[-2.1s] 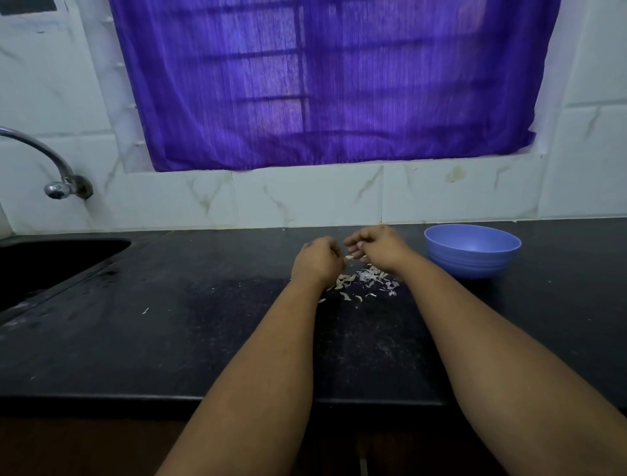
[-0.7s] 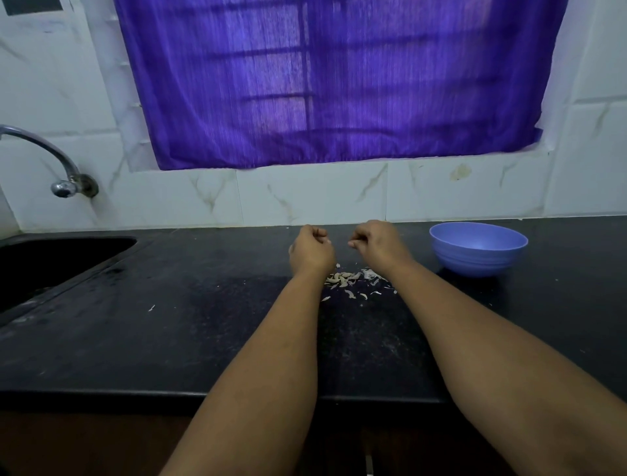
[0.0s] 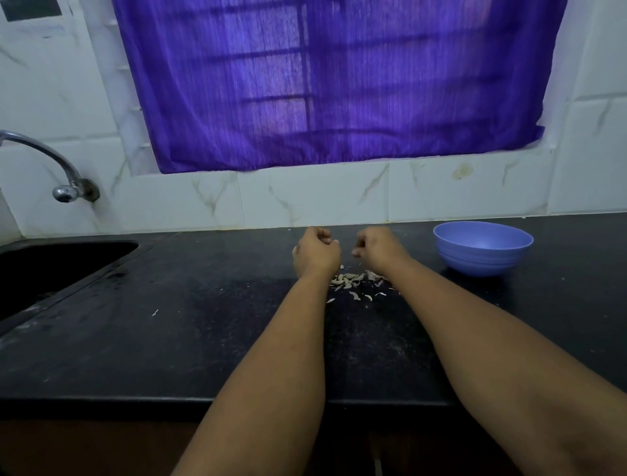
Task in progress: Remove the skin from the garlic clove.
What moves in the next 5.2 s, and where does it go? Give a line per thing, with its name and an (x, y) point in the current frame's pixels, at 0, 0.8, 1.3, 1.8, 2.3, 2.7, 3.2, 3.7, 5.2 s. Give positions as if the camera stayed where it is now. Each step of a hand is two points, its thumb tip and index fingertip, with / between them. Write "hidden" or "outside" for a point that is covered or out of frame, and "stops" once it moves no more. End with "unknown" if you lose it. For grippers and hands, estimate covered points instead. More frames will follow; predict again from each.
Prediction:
small garlic clove: (335, 241) (350, 236) (343, 234) (346, 239) (357, 235) (348, 232) (348, 229) (355, 230) (355, 233)
left hand: (332, 238)/(328, 234) (351, 235)/(350, 233) (339, 233)/(343, 231) (346, 239)/(346, 230) (360, 239)/(358, 235) (350, 236)/(350, 228) (351, 236)/(351, 225) (361, 239)/(355, 230) (364, 239)/(355, 232)
right hand: (362, 256)/(361, 260) (354, 239)/(351, 240) (360, 226)/(362, 230) (377, 240)/(361, 240) (357, 236)/(358, 233) (358, 230)/(358, 236) (376, 254)/(375, 252) (355, 225)/(360, 225) (361, 227)/(356, 235)

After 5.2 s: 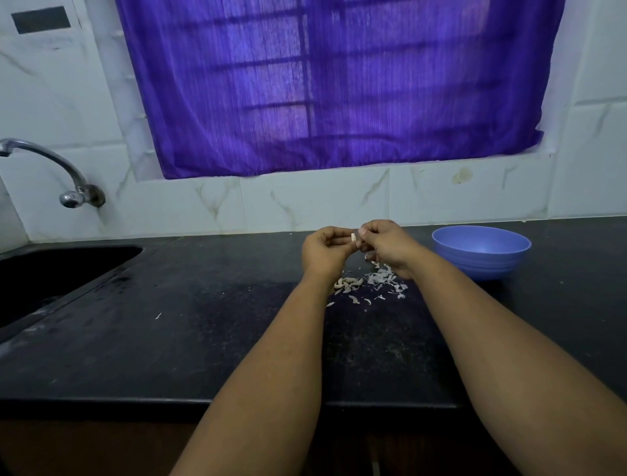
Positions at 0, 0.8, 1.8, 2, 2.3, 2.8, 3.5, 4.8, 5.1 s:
right hand: (360, 231)/(355, 240) (350, 240)/(354, 235) (354, 240)/(359, 233) (356, 241)/(359, 236) (356, 241)/(360, 235) (355, 242)/(358, 241) (361, 236)/(370, 218) (357, 234)/(354, 227) (354, 233)/(356, 229)

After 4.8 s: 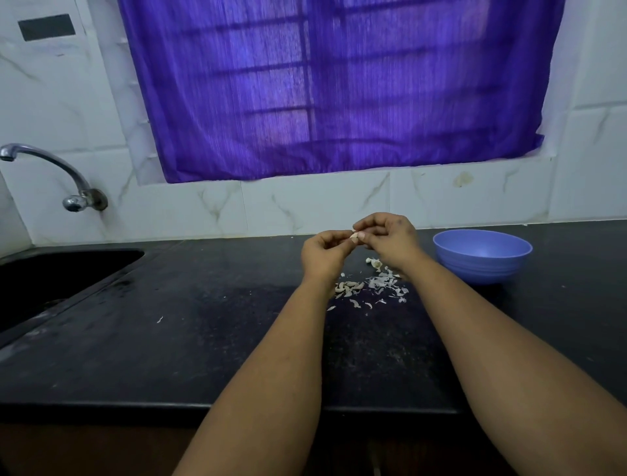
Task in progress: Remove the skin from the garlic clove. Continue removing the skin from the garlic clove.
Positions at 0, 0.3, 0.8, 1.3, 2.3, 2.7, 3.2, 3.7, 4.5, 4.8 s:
left hand: (360, 239)/(354, 237) (355, 241)/(354, 238) (355, 240)/(353, 236) (355, 243)/(354, 237) (357, 241)/(352, 233) (353, 241)/(352, 231) (348, 237)/(351, 232) (353, 240)/(356, 238) (345, 236)/(349, 232) (349, 233)/(349, 231)
right hand: (358, 238)/(354, 231) (355, 237)/(357, 233) (359, 234)/(360, 235) (357, 236)/(360, 233) (359, 234)/(360, 239) (371, 239)/(371, 236) (364, 236)/(361, 230) (359, 241)/(365, 222) (344, 243)/(359, 218) (350, 241)/(354, 241)

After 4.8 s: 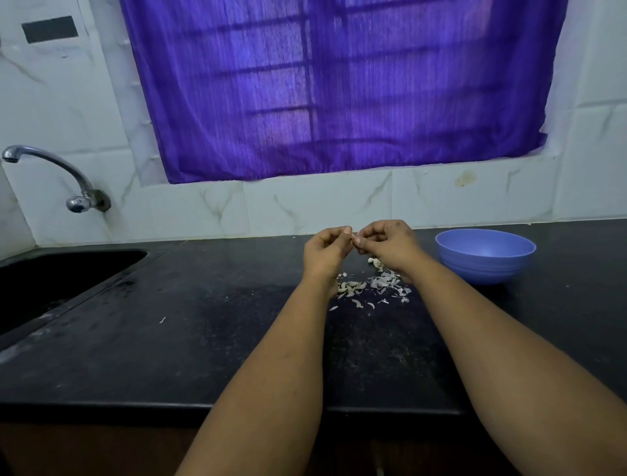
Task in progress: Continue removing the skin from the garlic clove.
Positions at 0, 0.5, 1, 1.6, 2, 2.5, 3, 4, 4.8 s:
small garlic clove: (353, 235) (353, 236) (357, 242) (356, 244) (356, 243) (356, 246) (355, 248) (356, 242) (348, 244)
left hand: (351, 233)/(351, 231) (350, 237)/(351, 235) (356, 241)/(356, 240) (358, 247)/(360, 241) (360, 249)/(354, 243) (363, 249)/(357, 247) (361, 254)/(355, 250) (364, 252)/(359, 245) (355, 249)/(355, 248)
right hand: (352, 241)/(356, 241) (356, 242)/(356, 243) (356, 242)/(357, 252) (372, 241)/(377, 258) (382, 258)/(378, 256) (357, 247)/(361, 244) (358, 245)/(359, 251) (364, 241)/(360, 247) (377, 245)/(367, 249)

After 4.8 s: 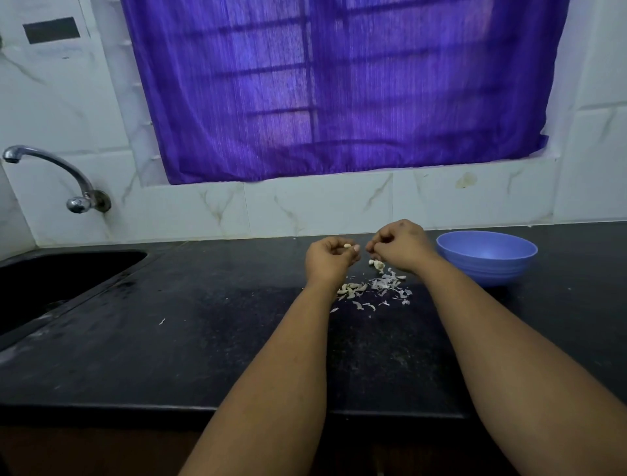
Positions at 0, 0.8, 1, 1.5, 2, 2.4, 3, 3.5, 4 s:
small garlic clove: (349, 245) (350, 256) (352, 255) (351, 243) (351, 240) (357, 239) stops
left hand: (356, 250)/(356, 249) (351, 263)/(356, 268) (359, 268)/(363, 268) (351, 244)/(365, 242) (353, 237)/(364, 245) (360, 247)/(361, 243) (358, 240)/(358, 235) (361, 234)/(360, 235) (353, 236)/(355, 236)
right hand: (378, 247)/(368, 250) (360, 259)/(351, 243) (358, 257)/(349, 242) (358, 250)/(352, 237) (359, 244)/(354, 240) (360, 243)/(358, 238) (359, 237)/(360, 229) stops

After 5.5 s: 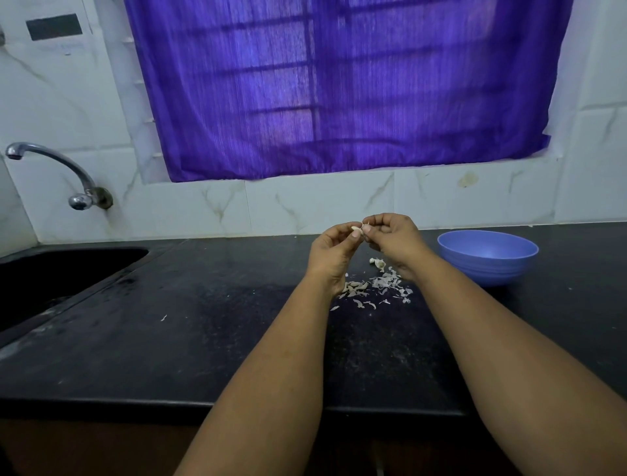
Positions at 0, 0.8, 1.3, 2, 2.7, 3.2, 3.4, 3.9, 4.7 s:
small garlic clove: (358, 231) (350, 230) (353, 234) (352, 235) (350, 245) (351, 235) hidden hidden hidden
left hand: (361, 234)/(361, 227) (351, 232)/(357, 225) (358, 235)/(359, 232) (356, 236)/(353, 235) (340, 242)/(354, 241) (347, 238)/(345, 231) (358, 242)/(359, 235) (321, 257)/(328, 250) (349, 280)/(343, 277)
right hand: (363, 229)/(362, 225) (372, 252)/(371, 252) (358, 239)/(362, 238) (361, 229)/(362, 236) (394, 269)/(397, 264) (350, 239)/(350, 240) (385, 229)/(384, 226) (452, 217)/(436, 205) (364, 271)/(363, 268)

